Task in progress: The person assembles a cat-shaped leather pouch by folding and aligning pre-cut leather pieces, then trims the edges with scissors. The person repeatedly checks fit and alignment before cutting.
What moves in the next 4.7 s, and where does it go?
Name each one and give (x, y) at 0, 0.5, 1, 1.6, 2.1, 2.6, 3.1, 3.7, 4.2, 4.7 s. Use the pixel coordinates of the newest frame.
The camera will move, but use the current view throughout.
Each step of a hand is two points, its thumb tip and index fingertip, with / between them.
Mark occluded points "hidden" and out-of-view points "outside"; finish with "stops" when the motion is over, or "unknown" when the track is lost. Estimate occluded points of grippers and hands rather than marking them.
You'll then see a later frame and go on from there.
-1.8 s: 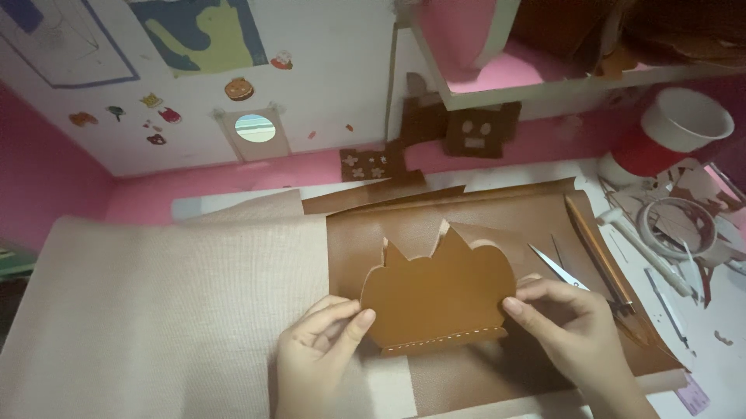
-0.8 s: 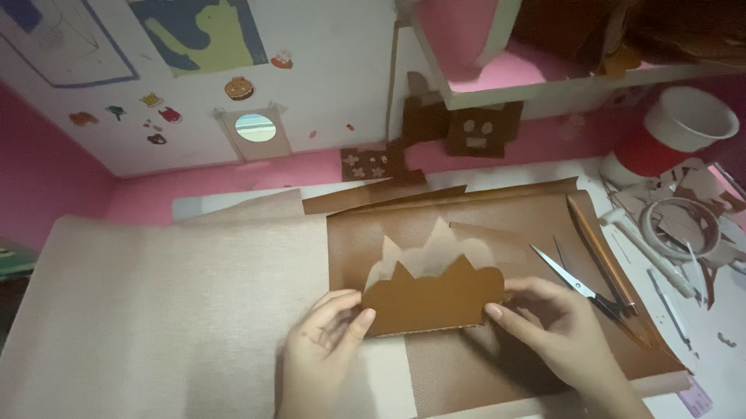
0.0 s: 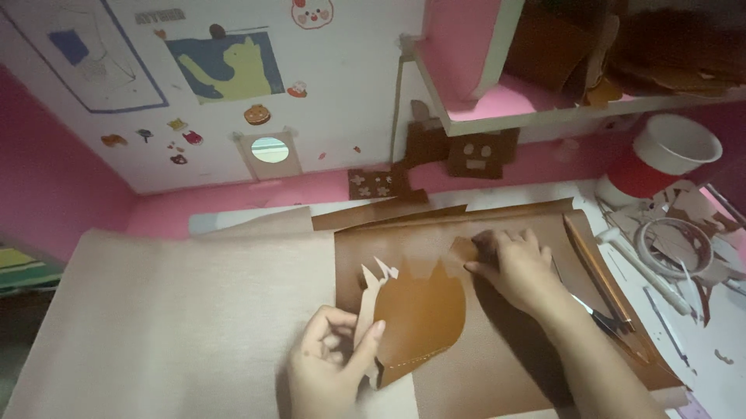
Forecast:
cat-shaped brown leather pouch: (414, 320) (415, 346) (431, 332) (397, 347) (391, 345) (386, 339) (389, 339) (387, 343) (396, 344) (321, 305)
small brown leather strip: (472, 253) (465, 354) (479, 332) (464, 307) (431, 299) (429, 286) (417, 271) (424, 280) (424, 271) (421, 331)
left hand: (376, 334)/(363, 328) (425, 339)/(421, 328) (437, 317)/(414, 313) (397, 319)/(412, 314) (394, 304)/(404, 302) (380, 292)/(392, 291) (369, 281)/(373, 303) (377, 290)/(384, 304) (375, 289)/(378, 294) (410, 332)/(416, 295)
right hand: (470, 269)/(481, 246) (468, 347)/(437, 299) (487, 318)/(455, 292) (458, 315)/(444, 309) (439, 312)/(447, 302) (449, 323)/(461, 316) (462, 304)/(479, 331) (466, 320)/(473, 331) (480, 294)/(472, 293) (451, 321)/(444, 316)

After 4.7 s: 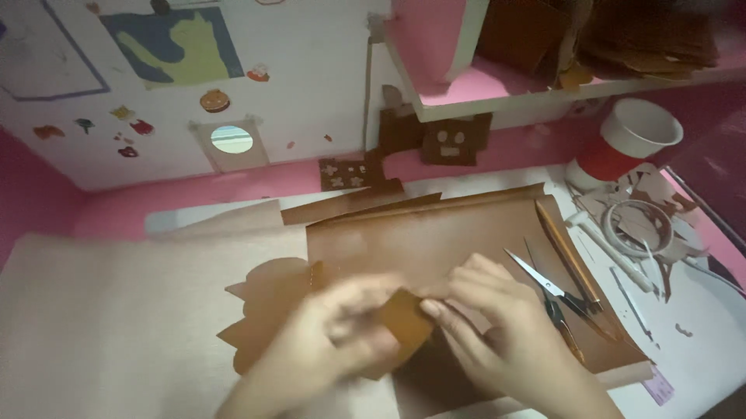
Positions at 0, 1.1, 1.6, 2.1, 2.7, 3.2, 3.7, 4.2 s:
small brown leather strip: (399, 328) (401, 347) (404, 350) (402, 354) (392, 349) (383, 344) (382, 380) (394, 323)
scissors with black and orange handles: (552, 291) (544, 360) (454, 370) (452, 363) (451, 362) (458, 371) (473, 333) (530, 320)
left hand: (388, 329)/(394, 287) (405, 323)/(414, 322) (405, 329)/(410, 325) (406, 332)/(411, 326) (400, 330)/(406, 329) (397, 332)/(394, 331) (411, 376)/(403, 362) (414, 364)/(421, 326)
right hand: (431, 313)/(424, 308) (579, 383)/(581, 363) (453, 363)/(454, 399) (457, 378)/(451, 403) (450, 395)/(453, 412) (470, 405)/(464, 414) (445, 390)/(450, 389) (455, 352)/(456, 336)

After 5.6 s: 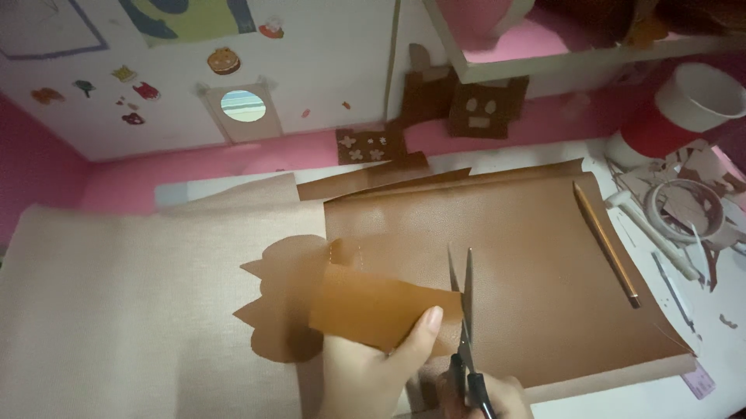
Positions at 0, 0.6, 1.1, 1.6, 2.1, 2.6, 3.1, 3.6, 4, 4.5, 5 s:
small brown leather strip: (387, 310) (384, 276) (386, 263) (378, 253) (374, 245) (378, 248) (381, 248) (376, 245) (380, 243) (392, 246) (400, 281)
scissors with black and orange handles: (465, 347) (461, 355) (460, 356) (539, 264) (508, 225) (508, 225) (508, 225) (508, 225) (508, 225) (508, 225) (533, 258)
left hand: (430, 320)/(414, 310) (414, 310)/(415, 304) (410, 302)/(409, 288) (391, 280)/(400, 266) (366, 266)/(391, 251) (367, 267)/(390, 261) (370, 264)/(398, 260) (367, 261)/(392, 252) (370, 261)/(395, 256) (382, 261)/(407, 255) (396, 272)/(400, 260)
right hand: (460, 369)/(456, 379) (447, 407)/outside (464, 406)/(463, 405) (561, 310)/(578, 283) (471, 307)/(476, 303) (516, 244)/(519, 242) (513, 245)/(507, 245) (508, 255)/(514, 250) (724, 203)/(742, 202) (706, 197)/(723, 189) (545, 312)/(573, 294)

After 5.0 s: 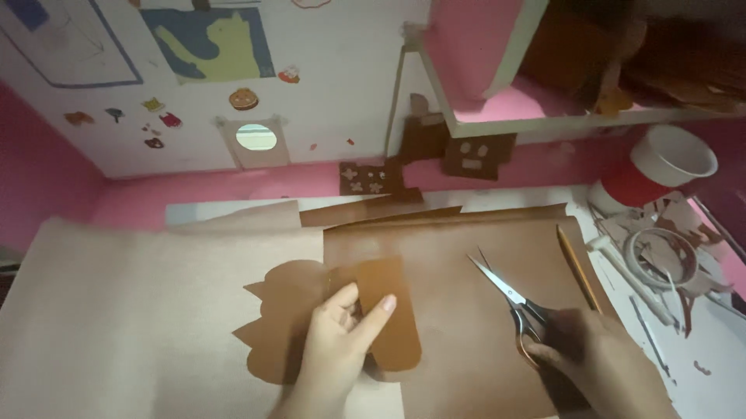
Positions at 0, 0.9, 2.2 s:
small brown leather strip: (389, 314) (393, 350) (383, 346)
scissors with black and orange handles: (515, 299) (445, 375) (456, 376)
left hand: (386, 306)/(390, 294) (402, 339)/(407, 327) (399, 338)/(406, 331)
right hand: (524, 351)/(552, 335) (450, 380)/(444, 400) (459, 404)/(474, 418)

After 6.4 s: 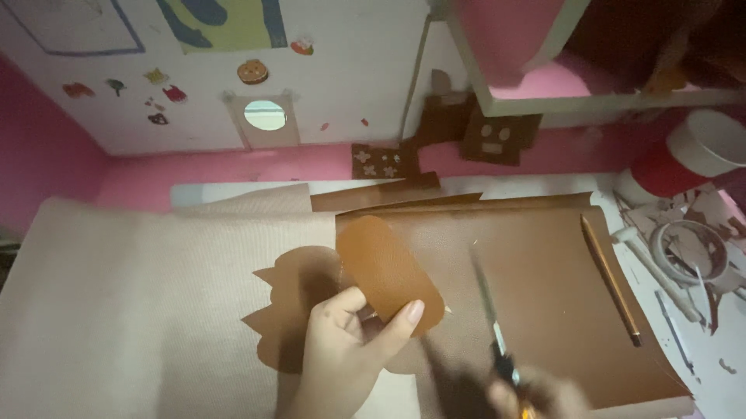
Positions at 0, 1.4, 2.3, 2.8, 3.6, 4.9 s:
cat-shaped brown leather pouch: (305, 305) (305, 305) (305, 305) (305, 305) (346, 295) (386, 258)
small brown leather strip: (390, 276) (372, 257) (381, 257) (413, 272) (437, 242) (458, 241)
scissors with black and orange handles: (499, 343) (553, 261) stops
left hand: (413, 316)/(416, 301) (393, 295)/(395, 286) (403, 296)/(404, 279) (431, 321)/(428, 297) (418, 342)/(414, 286) (362, 264)/(355, 243)
right hand: (501, 379)/(512, 379) (454, 306)/(466, 291) (692, 234)/(707, 235) (544, 263)/(544, 250) (451, 234)/(446, 250) (477, 239)/(453, 238)

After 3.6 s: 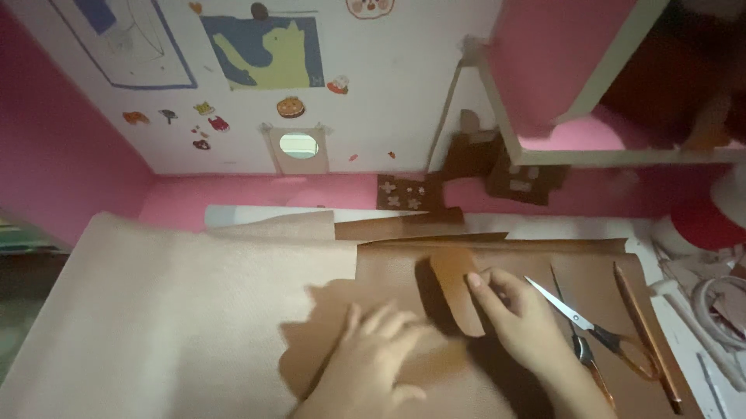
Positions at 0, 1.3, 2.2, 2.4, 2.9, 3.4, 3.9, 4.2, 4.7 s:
cat-shaped brown leather pouch: (367, 347) (410, 315) (410, 316) (391, 297) (390, 295) (386, 308) (397, 317) (418, 308) (402, 381)
small brown leather strip: (459, 291) (481, 292) (498, 281) (491, 293) (457, 294) (437, 325) (448, 312) (451, 300) (468, 295)
left hand: (436, 399)/(434, 336) (384, 312)/(378, 287) (407, 337)/(382, 304) (382, 314)/(361, 294) (390, 315)/(330, 273) (409, 354)/(361, 248) (403, 333)/(382, 300) (405, 337)/(422, 290) (410, 357)/(421, 349)
right hand: (474, 285)/(468, 300) (501, 293)/(476, 289) (503, 292)/(487, 290) (511, 290)/(492, 287) (477, 295)/(457, 292) (452, 329)/(449, 330) (472, 314)/(458, 314) (475, 301)/(459, 301) (491, 297)/(479, 306)

